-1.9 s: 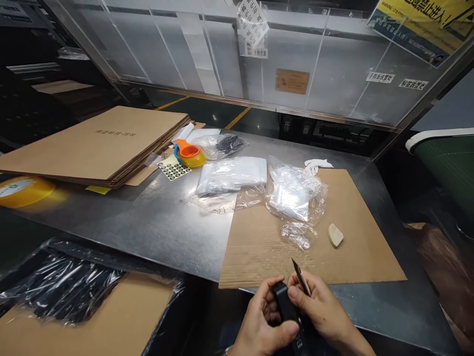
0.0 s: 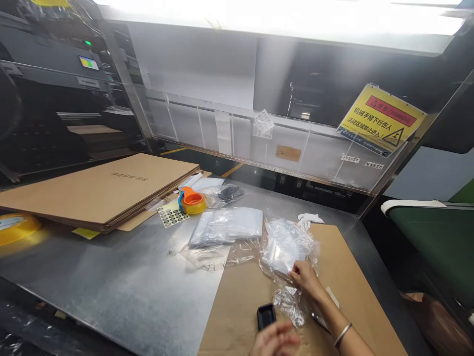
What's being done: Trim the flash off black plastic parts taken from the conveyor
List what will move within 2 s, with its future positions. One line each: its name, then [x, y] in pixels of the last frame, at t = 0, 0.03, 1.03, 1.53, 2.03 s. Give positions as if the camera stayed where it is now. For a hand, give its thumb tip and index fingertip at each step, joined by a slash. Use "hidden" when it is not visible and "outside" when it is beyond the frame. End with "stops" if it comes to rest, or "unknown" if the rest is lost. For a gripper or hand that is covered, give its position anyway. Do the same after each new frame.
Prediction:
black plastic housing: [267, 320] [267, 320] [267, 320] [270, 344] hidden
small clear plastic bag: hidden hidden [284, 264] [243, 281] [255, 307]
right hand: [289, 270]/[290, 265] [289, 269]/[290, 264] [297, 276]/[295, 283] [278, 339]/[280, 336] unknown

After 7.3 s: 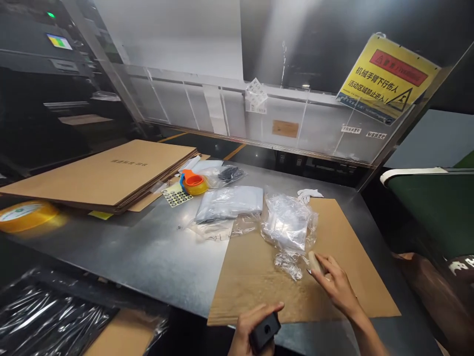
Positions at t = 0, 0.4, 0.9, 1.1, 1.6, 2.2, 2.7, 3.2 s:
black plastic housing: [264, 331] [265, 351] [258, 332] [254, 325] [263, 346] [268, 352] [256, 336] [248, 328]
beige eraser block: [315, 264] [282, 337] [275, 320] [274, 323] [273, 331] [283, 311] [287, 322] [290, 332]
left hand: [275, 337]/[280, 308] outside [256, 338]/[260, 277] [250, 295]/[253, 268] [258, 298]/[286, 315] [260, 307]/[280, 304] [256, 291]/[269, 293] [245, 290]/[255, 298]
right hand: [313, 272]/[310, 258] outside/[267, 324] [281, 343]/[275, 301] unknown

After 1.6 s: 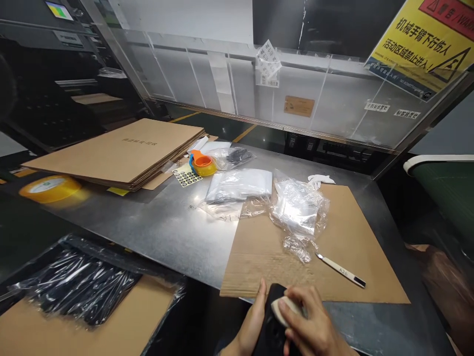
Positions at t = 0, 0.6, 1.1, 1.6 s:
black plastic housing: [273, 320] [278, 326] [267, 311] [259, 303]
beige eraser block: [285, 311] [295, 292] [297, 302] [300, 310]
left hand: [269, 277]/[296, 295] [271, 286]/[290, 284] [266, 271]/[279, 274] [256, 268]/[265, 277]
right hand: [292, 327]/[278, 304] [293, 310]/[280, 287] unknown

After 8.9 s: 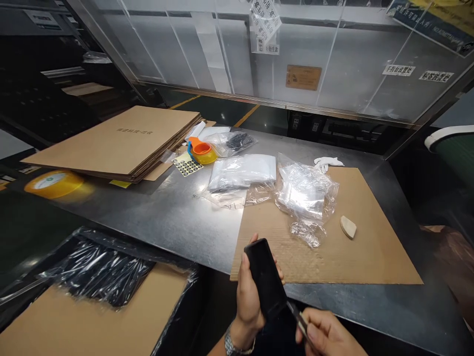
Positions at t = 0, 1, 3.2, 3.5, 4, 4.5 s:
black plastic housing: [266, 278] [274, 279] [296, 310] [298, 314] [299, 307] [286, 297]
slim utility knife: [302, 323] [321, 309] [324, 289] [332, 283] [325, 282] [316, 300]
left hand: [248, 252]/[255, 236] [257, 251]/[264, 239] [288, 272]/[291, 265] [289, 274]/[293, 266] [291, 278]/[290, 265] [270, 265]/[274, 254]
right hand: [306, 331]/[303, 348] [304, 302]/[308, 325] [301, 288]/[300, 286] [311, 266]/[307, 290] [303, 277]/[305, 289] [296, 309]/[295, 296]

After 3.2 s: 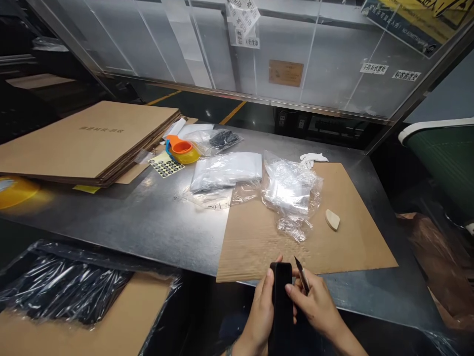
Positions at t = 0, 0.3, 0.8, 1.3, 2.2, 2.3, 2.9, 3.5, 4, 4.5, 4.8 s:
black plastic housing: [281, 305] [283, 308] [284, 301] [271, 293] [276, 293] [277, 294] [276, 274] [282, 249] stops
slim utility knife: [304, 281] [310, 274] [304, 274] [297, 294] [324, 261] [327, 256] [325, 241] [328, 247] [331, 253] stops
left hand: [273, 268]/[278, 261] [273, 269]/[280, 262] [275, 273]/[277, 261] [254, 263]/[260, 251] [262, 260]/[282, 269] [263, 259]/[286, 276] [269, 247]/[281, 254] [274, 230]/[272, 221] [286, 216]/[289, 213] [300, 202]/[299, 206] [301, 204]/[299, 208]
right hand: [287, 283]/[286, 280] [295, 260]/[293, 283] [288, 271]/[291, 283] [281, 304]/[281, 291] [315, 257]/[315, 259] [323, 253]/[322, 251] [322, 238]/[322, 231] [292, 214]/[294, 210] [296, 209]/[297, 206] [298, 205]/[297, 203] [298, 205]/[299, 209]

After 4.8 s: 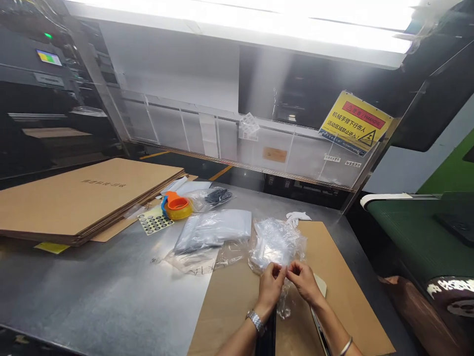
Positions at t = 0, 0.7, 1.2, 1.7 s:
black plastic housing: [269, 332] [269, 332] [269, 332] [276, 351]
small clear plastic bag: [280, 255] [283, 272] [272, 297] [242, 306]
left hand: [286, 267]/[284, 272] [286, 297]/[291, 285] [259, 302]/[262, 285] [236, 315]/[238, 318]
right hand: [284, 268]/[285, 272] [286, 300]/[285, 304] [274, 314]/[272, 302] outside

